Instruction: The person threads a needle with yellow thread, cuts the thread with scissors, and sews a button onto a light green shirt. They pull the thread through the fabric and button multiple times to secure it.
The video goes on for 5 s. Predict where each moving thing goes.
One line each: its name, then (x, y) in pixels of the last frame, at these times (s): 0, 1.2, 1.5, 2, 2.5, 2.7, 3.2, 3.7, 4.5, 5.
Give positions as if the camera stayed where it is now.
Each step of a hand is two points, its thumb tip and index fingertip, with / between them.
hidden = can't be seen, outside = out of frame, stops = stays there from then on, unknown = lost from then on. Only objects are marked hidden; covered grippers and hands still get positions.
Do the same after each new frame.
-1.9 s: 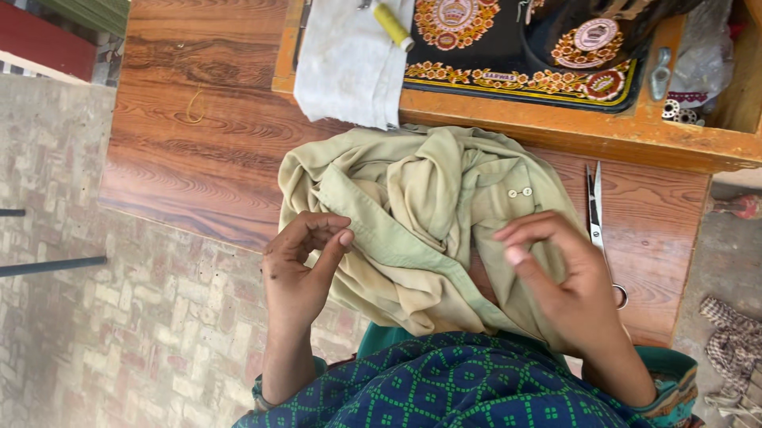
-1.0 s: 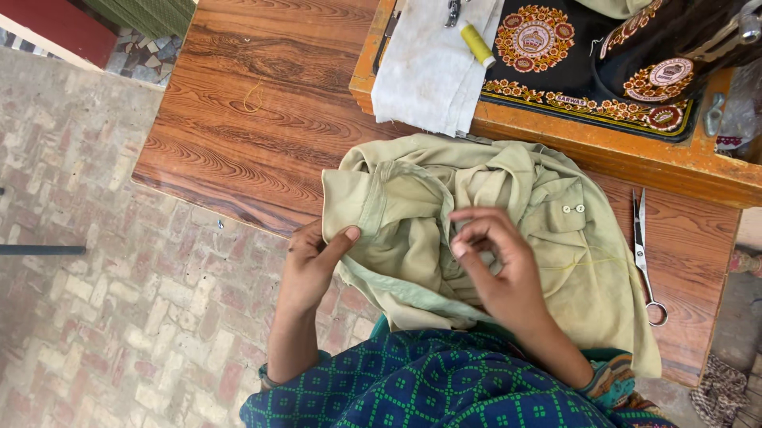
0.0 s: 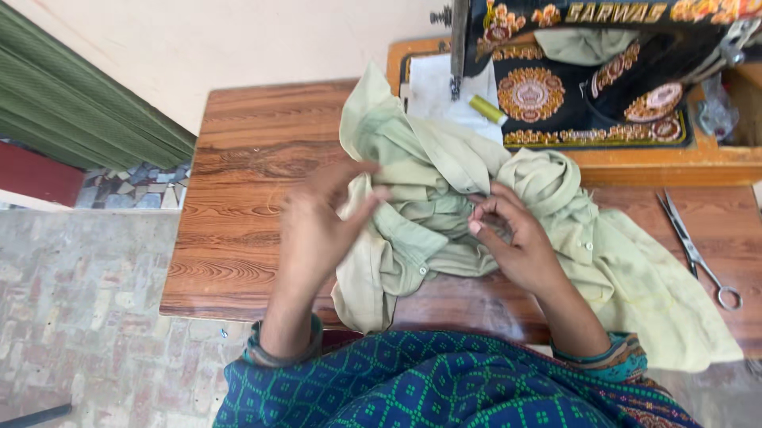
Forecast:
light green shirt: (488, 214) (459, 229) (479, 251) (486, 256) (484, 246) (460, 241) (454, 228) (454, 224) (447, 217) (446, 213)
needle with yellow thread: hidden hidden (474, 328) (490, 349) (453, 322) (439, 311) (407, 287) (445, 316) (388, 294) (389, 293)
left hand: (383, 196)/(355, 181) (320, 203)/(302, 209) (341, 199)/(325, 177) (415, 311)/(410, 311) (324, 245)/(324, 247) (299, 259)/(301, 254) (291, 267)/(295, 242) (357, 303)/(362, 288) (351, 296)/(354, 283) (353, 292)/(346, 281)
right hand: (470, 227)/(472, 221) (430, 323)/(431, 318) (455, 336)/(456, 331) (470, 354)/(472, 347) (476, 316)/(474, 311) (437, 310)/(437, 305) (400, 302)/(398, 298) (435, 327)/(433, 319) (397, 287)/(386, 277) (397, 286)/(388, 277)

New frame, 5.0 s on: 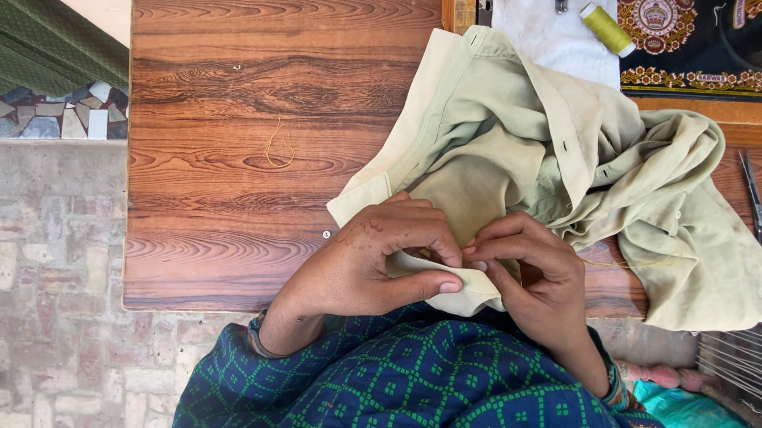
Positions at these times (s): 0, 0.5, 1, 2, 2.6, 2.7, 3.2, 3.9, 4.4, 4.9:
light green shirt: (548, 172) (546, 172) (540, 168) (544, 167) (543, 170) (543, 170) (543, 167) (548, 169) (529, 157) (545, 174)
needle with yellow thread: (469, 273) hidden hidden hidden hidden hidden hidden hidden hidden (503, 257)
left hand: (459, 289)/(446, 273) (461, 281)/(457, 265) (472, 280)/(481, 260) (470, 276)/(477, 267) (467, 274)/(471, 264) (470, 272)/(473, 265) (471, 272)/(484, 260) (465, 239)/(465, 232) (487, 257)/(481, 249) (483, 254)/(476, 242)
right hand: (476, 263)/(472, 254) (475, 268)/(472, 260) (476, 269)/(478, 261) (478, 271)/(484, 262) (481, 267)/(486, 261) (480, 266)/(487, 262) (483, 265)/(491, 256) (499, 235)/(504, 219) (539, 245)/(546, 249) (490, 247)/(494, 243)

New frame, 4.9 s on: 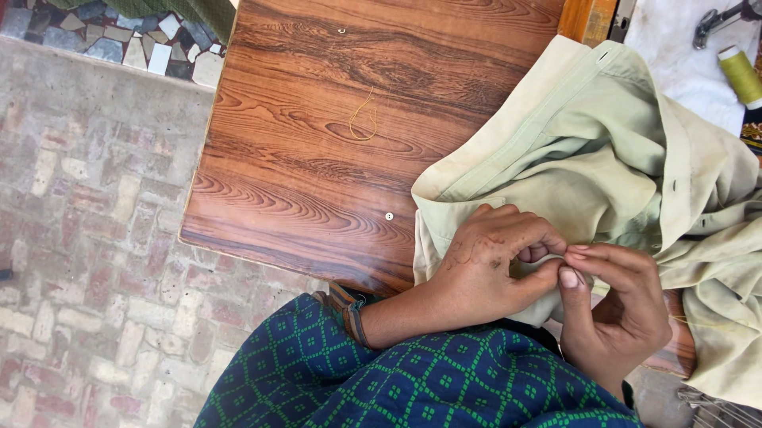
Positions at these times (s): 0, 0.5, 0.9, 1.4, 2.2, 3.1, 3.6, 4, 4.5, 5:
light green shirt: (613, 202) (613, 199) (601, 227) (601, 227) (601, 227) (601, 227) (601, 227) (601, 227) (601, 227) (593, 228)
needle with yellow thread: (581, 277) (654, 295) (717, 310) (606, 252) (585, 307) (585, 313) (580, 306) (576, 301) (577, 292) (534, 210)
small white button: (389, 216) (389, 216) hidden hidden (593, 301) (602, 307) (601, 307) (599, 308) hidden hidden
left hand: (561, 269)/(557, 256) (540, 247)/(540, 237) (407, 214)/(408, 200) (402, 231)/(399, 227) (571, 308)/(591, 291) (581, 314)/(598, 298) (572, 305)/(579, 301) (565, 316)/(576, 307) (593, 302)/(600, 293) (544, 242)/(549, 229)
right hand: (567, 264)/(574, 260) (619, 289)/(626, 296) (707, 310)/(699, 306) (596, 252)/(607, 243) (588, 318)/(602, 304) (579, 315)/(593, 306) (582, 321)/(596, 299) (601, 325)/(614, 303) (578, 327)/(580, 315) (533, 329)/(543, 325)

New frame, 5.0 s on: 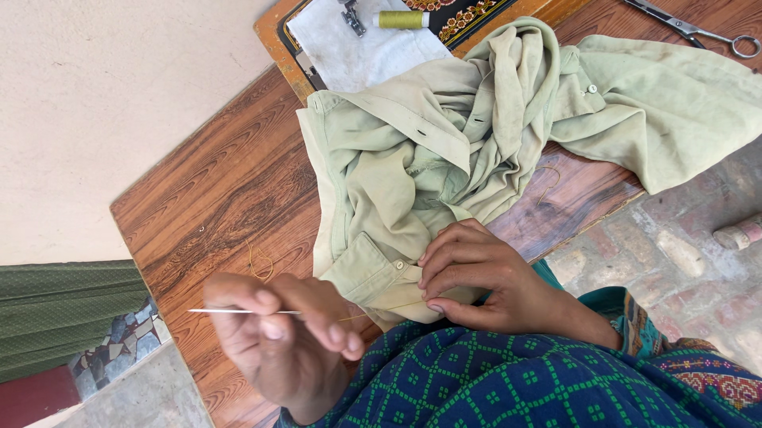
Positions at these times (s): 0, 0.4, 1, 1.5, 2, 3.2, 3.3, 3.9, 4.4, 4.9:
light green shirt: (476, 155) (475, 152) (487, 160) (501, 161) (493, 161) (461, 161) (459, 162) (477, 160) (478, 159) (472, 165)
needle with yellow thread: (232, 311) (95, 339) (70, 342) outside hidden (432, 234) (432, 232) (484, 198) (475, 208) (491, 201)
small white button: hidden hidden (453, 274) hidden hidden (474, 252) (473, 248) (528, 180) (511, 174) (513, 171)
left hand: (271, 313)/(270, 300) (130, 342)/(137, 322) (96, 349)/(120, 342) outside/(79, 426) outside (440, 250)/(437, 245) (441, 250)/(437, 243) (487, 210)/(484, 204) (488, 220)/(483, 216) (499, 206)/(495, 203)
right hand: (431, 309)/(432, 301) (443, 290)/(440, 284) (447, 286)/(441, 275) (457, 279)/(450, 270) (466, 263)/(458, 253) (476, 259)/(473, 245) (474, 256)/(474, 245) (533, 187)/(533, 175) (522, 180)/(513, 168) (518, 179)/(501, 142)

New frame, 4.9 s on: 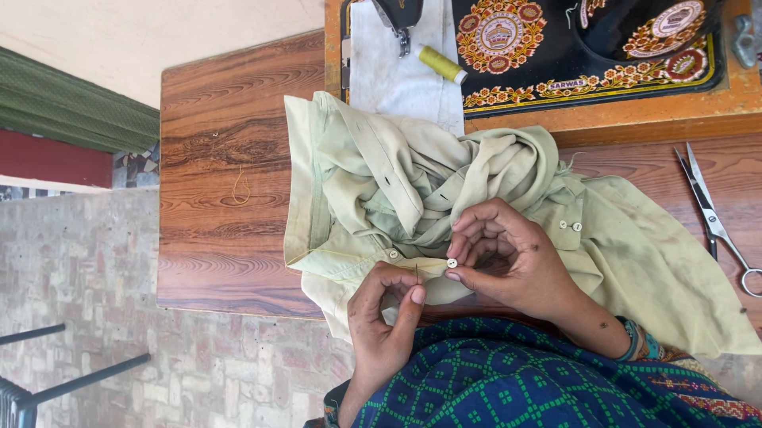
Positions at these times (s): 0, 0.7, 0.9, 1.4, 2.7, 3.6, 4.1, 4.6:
light green shirt: (470, 214) (467, 215) (466, 212) (459, 214) (456, 208) (451, 213) (444, 214) (443, 214)
needle with yellow thread: (417, 276) (435, 259) (431, 256) (426, 256) hidden (156, 342) (438, 265) (446, 266)
small white button: (451, 263) (446, 264) (436, 264) (444, 266) (455, 257) (482, 240) (459, 253) (459, 253)
left hand: (421, 285)/(417, 281) (425, 266)/(425, 260) (420, 263)/(421, 257) (420, 262)/(419, 256) (269, 254)/(273, 250) (171, 296)/(179, 295) (425, 280)/(425, 277) (433, 284)/(431, 283)
right hand: (452, 273)/(458, 231) (448, 276)/(448, 267) (447, 279)/(440, 269) (457, 274)/(450, 253) (452, 266)/(458, 254) (485, 247)/(493, 237) (468, 256)/(464, 246) (464, 257)/(464, 243)

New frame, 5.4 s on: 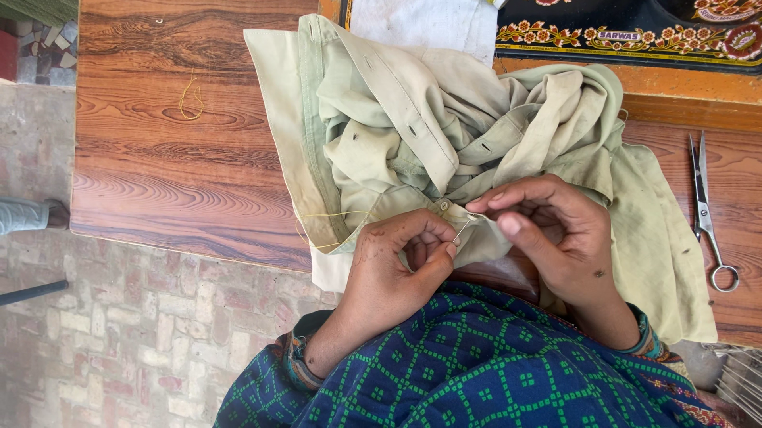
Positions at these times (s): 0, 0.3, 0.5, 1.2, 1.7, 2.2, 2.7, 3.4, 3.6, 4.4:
right hand: (499, 221)/(497, 199) (490, 221)/(499, 191) (485, 220)/(494, 195) (479, 215)/(486, 195) (480, 214)/(499, 184) (479, 214)/(491, 190) (479, 212)/(497, 182) (482, 210)/(499, 182) (482, 212)/(498, 184) (473, 216)/(478, 216)

